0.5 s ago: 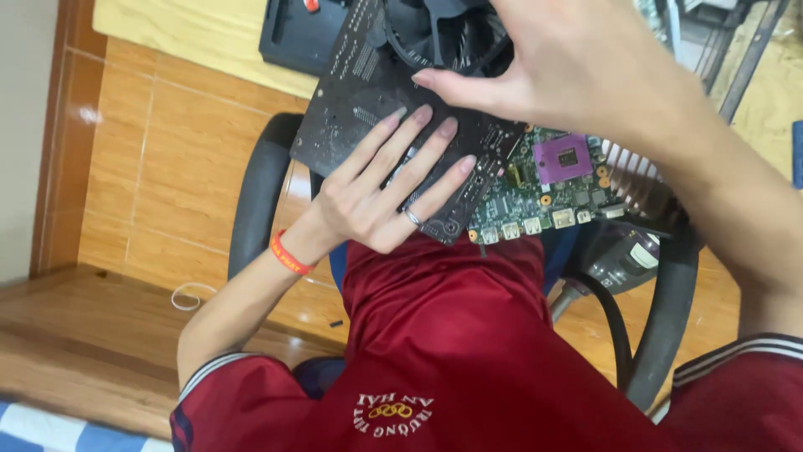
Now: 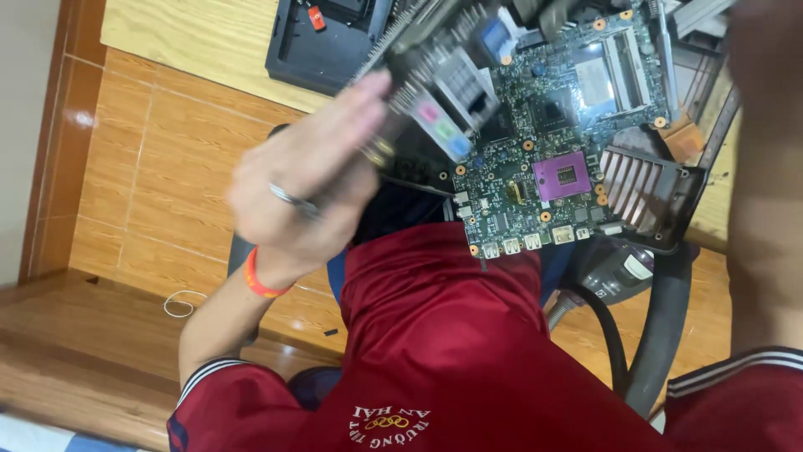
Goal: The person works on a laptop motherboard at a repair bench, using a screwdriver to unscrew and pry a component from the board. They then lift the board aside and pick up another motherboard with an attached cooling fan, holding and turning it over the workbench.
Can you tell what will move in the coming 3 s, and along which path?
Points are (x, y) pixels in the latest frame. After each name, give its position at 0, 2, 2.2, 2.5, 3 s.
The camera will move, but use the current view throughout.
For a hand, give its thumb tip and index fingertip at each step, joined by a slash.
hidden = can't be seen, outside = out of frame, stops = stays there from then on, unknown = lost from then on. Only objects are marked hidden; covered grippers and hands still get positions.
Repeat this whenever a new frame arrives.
black desktop motherboard: (420, 88) (363, 87) (363, 80) (382, 77) (393, 82)
black CPU cooling fan: hidden (449, 30) (446, 35) (453, 28) (466, 35)
left hand: (376, 146)/(373, 104) (256, 53)/(271, 56) (262, 56)/(279, 59) (291, 66)/(309, 67) (308, 75)/(325, 82)
right hand: (570, 47)/(573, 29) (512, 72)/outside (485, 92)/(427, 0) (475, 76)/(399, 5) (519, 80)/(418, 6)

